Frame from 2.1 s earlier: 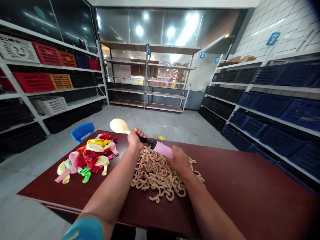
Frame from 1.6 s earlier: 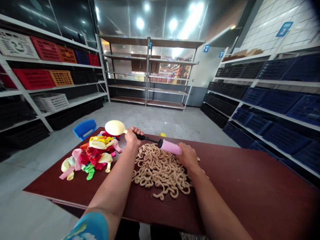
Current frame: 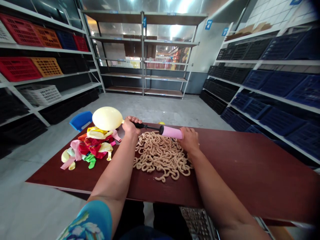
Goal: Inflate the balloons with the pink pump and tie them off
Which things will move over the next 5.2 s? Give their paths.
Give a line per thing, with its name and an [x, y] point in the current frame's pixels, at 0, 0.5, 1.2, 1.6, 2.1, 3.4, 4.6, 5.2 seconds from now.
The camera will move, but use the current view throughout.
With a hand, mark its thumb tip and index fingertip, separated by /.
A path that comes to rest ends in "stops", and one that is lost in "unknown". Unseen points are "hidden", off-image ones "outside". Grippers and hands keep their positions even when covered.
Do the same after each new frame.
pale yellow balloon: [107, 119] [116, 118] [108, 121] [112, 115] [109, 121] [98, 107] [80, 110] [85, 108]
left hand: [133, 117]/[130, 120] [140, 120]/[137, 122] [134, 119]/[132, 121] [141, 116]/[138, 120] [137, 117]/[134, 121] [138, 114]/[134, 116] [130, 112]/[127, 115] [132, 112]/[130, 116]

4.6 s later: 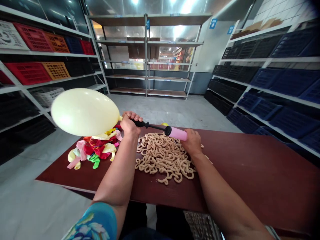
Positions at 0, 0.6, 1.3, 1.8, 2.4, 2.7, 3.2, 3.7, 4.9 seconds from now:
pink hand pump: [173, 132] [172, 133] [167, 133] [170, 133] [170, 133] [168, 135] [168, 134] [185, 140] [202, 159]
pale yellow balloon: [86, 112] [90, 110] [111, 116] [84, 111] [95, 116] [108, 117] [114, 120] [113, 117] [220, 120]
left hand: [133, 113]/[130, 117] [135, 113]/[132, 117] [145, 117]/[143, 121] [135, 115]/[132, 117] [135, 116]/[133, 119] [140, 119]/[138, 122] [147, 121]/[145, 124] [144, 123]/[143, 124] [182, 148]/[180, 150]
right hand: [183, 137]/[184, 132] [182, 138]/[183, 132] [178, 139]/[179, 134] [180, 138]/[181, 134] [181, 139]/[182, 135] [180, 141]/[180, 135] [173, 140]/[177, 127] [179, 141]/[180, 132] unknown

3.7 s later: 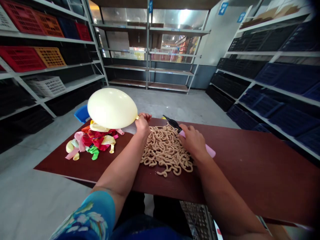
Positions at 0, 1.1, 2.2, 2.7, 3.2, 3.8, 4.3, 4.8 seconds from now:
pink hand pump: [186, 134] [197, 152] stops
pale yellow balloon: [113, 109] [226, 115] [210, 106] [128, 99] [134, 97] [176, 112] [177, 113] [125, 100]
left hand: [145, 116]/[144, 116] [183, 142]/[181, 144] [173, 123]/[170, 126] [150, 113]/[151, 114] [154, 116]/[156, 119] [170, 130]/[170, 133] [164, 121]/[164, 126] [148, 115]/[151, 119]

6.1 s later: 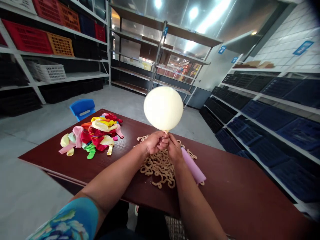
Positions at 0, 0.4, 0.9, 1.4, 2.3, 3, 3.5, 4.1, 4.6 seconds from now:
pale yellow balloon: [163, 108] [199, 131] [186, 119] [172, 123] [172, 122] [170, 123] [170, 122] [166, 128] [169, 116]
left hand: [168, 136]/[164, 137] [171, 140]/[165, 141] [162, 130]/[161, 135] [165, 134]/[164, 140] [171, 138]/[168, 146] [167, 138]/[166, 143] [169, 141]/[166, 145] [172, 149]/[167, 154] [165, 130]/[164, 132]
right hand: [166, 138]/[164, 133] [168, 139]/[164, 137] [168, 138]/[167, 141] [172, 141]/[167, 138] [173, 137]/[174, 139] [169, 139]/[169, 138] [176, 138]/[178, 139] [181, 137]/[181, 140] [169, 140]/[170, 134]

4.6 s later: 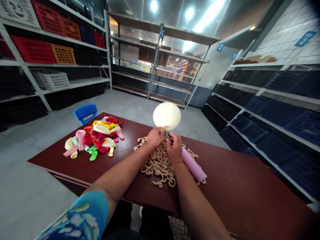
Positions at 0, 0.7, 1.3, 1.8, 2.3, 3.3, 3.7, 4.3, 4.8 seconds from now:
pink hand pump: [192, 163] [192, 163] [192, 163] [192, 163] [192, 163] [176, 145] [183, 152] [165, 154] [158, 149]
pale yellow balloon: [101, 129] [101, 129] [101, 129] [101, 123] [160, 140] [150, 132] [134, 127] [135, 130] [135, 131]
left hand: [164, 129]/[164, 131] [162, 128]/[158, 132] [118, 130]/[116, 129] [110, 122]/[109, 123] [162, 135]/[162, 136] [156, 131]/[158, 131] [143, 125]/[144, 123] [144, 127]/[143, 123] [146, 127]/[144, 125]
right hand: [168, 140]/[169, 133] [167, 141]/[166, 136] [166, 141]/[163, 139] [166, 141]/[163, 139] [169, 139]/[166, 135] [174, 144]/[175, 137] [185, 160]/[190, 154] [174, 164]/[175, 152] [171, 159]/[171, 147]

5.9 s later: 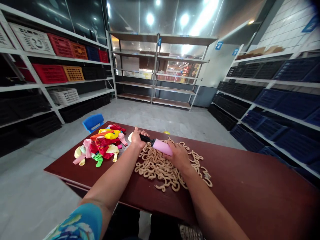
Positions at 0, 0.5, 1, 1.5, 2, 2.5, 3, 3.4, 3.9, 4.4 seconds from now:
pink hand pump: [160, 145] [166, 140] [166, 140] [171, 139] [165, 141] [166, 143] [165, 143] [165, 143] [172, 142] [164, 142]
pale yellow balloon: [131, 137] [125, 119] [132, 109] [117, 108] [128, 121] [122, 122] [119, 127] [126, 130] [112, 127] [125, 128]
left hand: [137, 126]/[139, 134] [135, 106]/[137, 117] [146, 108]/[145, 119] [133, 106]/[133, 117] [142, 119]/[143, 130] [137, 120]/[137, 125] [138, 123]/[136, 123] [135, 122]/[138, 128] [128, 119]/[130, 126] [142, 122]/[144, 131]
right hand: [165, 155]/[168, 141] [171, 150]/[175, 146] [170, 151]/[174, 146] [179, 148]/[181, 144] [172, 151]/[177, 147] [176, 152]/[178, 147] [175, 152]/[177, 146] [176, 151]/[178, 147] [183, 148]/[185, 144] [174, 149]/[177, 147]

